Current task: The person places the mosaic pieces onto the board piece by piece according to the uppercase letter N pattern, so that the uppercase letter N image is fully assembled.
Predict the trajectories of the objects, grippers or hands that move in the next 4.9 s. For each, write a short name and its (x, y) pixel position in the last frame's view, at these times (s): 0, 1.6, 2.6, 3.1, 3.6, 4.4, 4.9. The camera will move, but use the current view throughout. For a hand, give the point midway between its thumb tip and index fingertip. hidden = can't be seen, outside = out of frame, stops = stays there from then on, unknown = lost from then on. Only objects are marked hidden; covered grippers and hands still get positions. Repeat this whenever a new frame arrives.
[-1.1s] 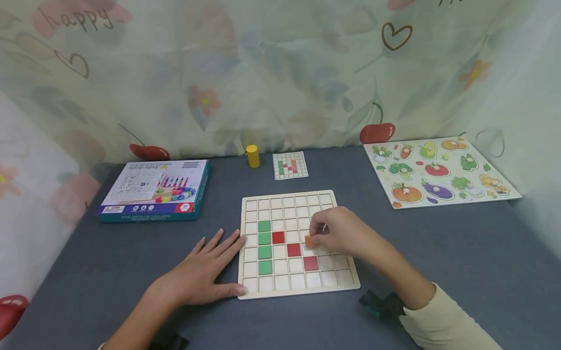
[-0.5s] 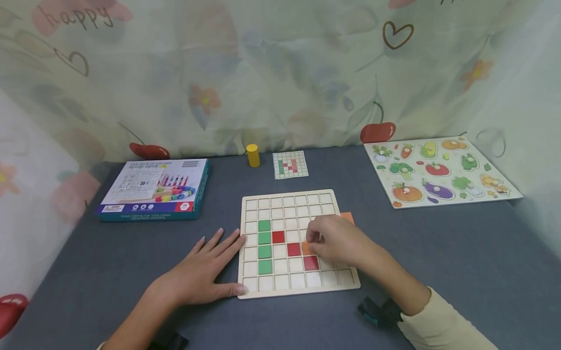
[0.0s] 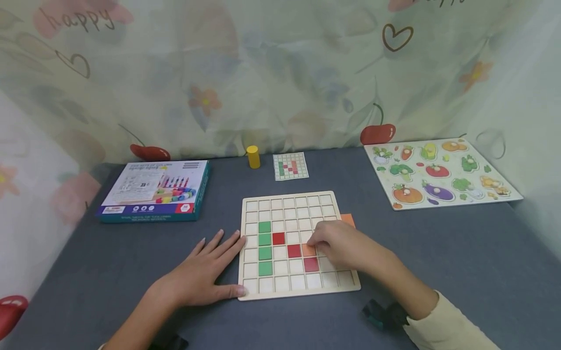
orange square mosaic tile: hidden (352, 233) (311, 230) (307, 236) stops
right hand: (313, 244) (350, 229) (311, 227) (308, 232) (307, 234) (341, 213) (346, 221)

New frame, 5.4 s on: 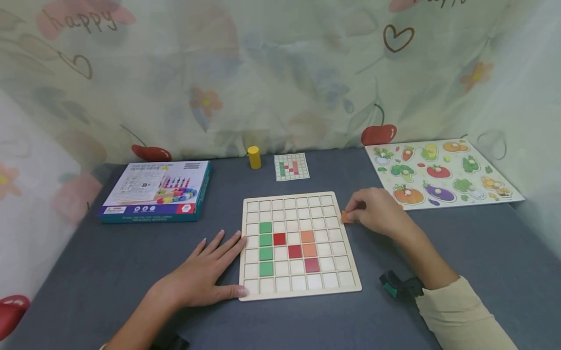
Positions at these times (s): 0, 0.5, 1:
orange square mosaic tile: (347, 217) (321, 217) (307, 219)
right hand: (344, 215) (322, 214) (307, 215)

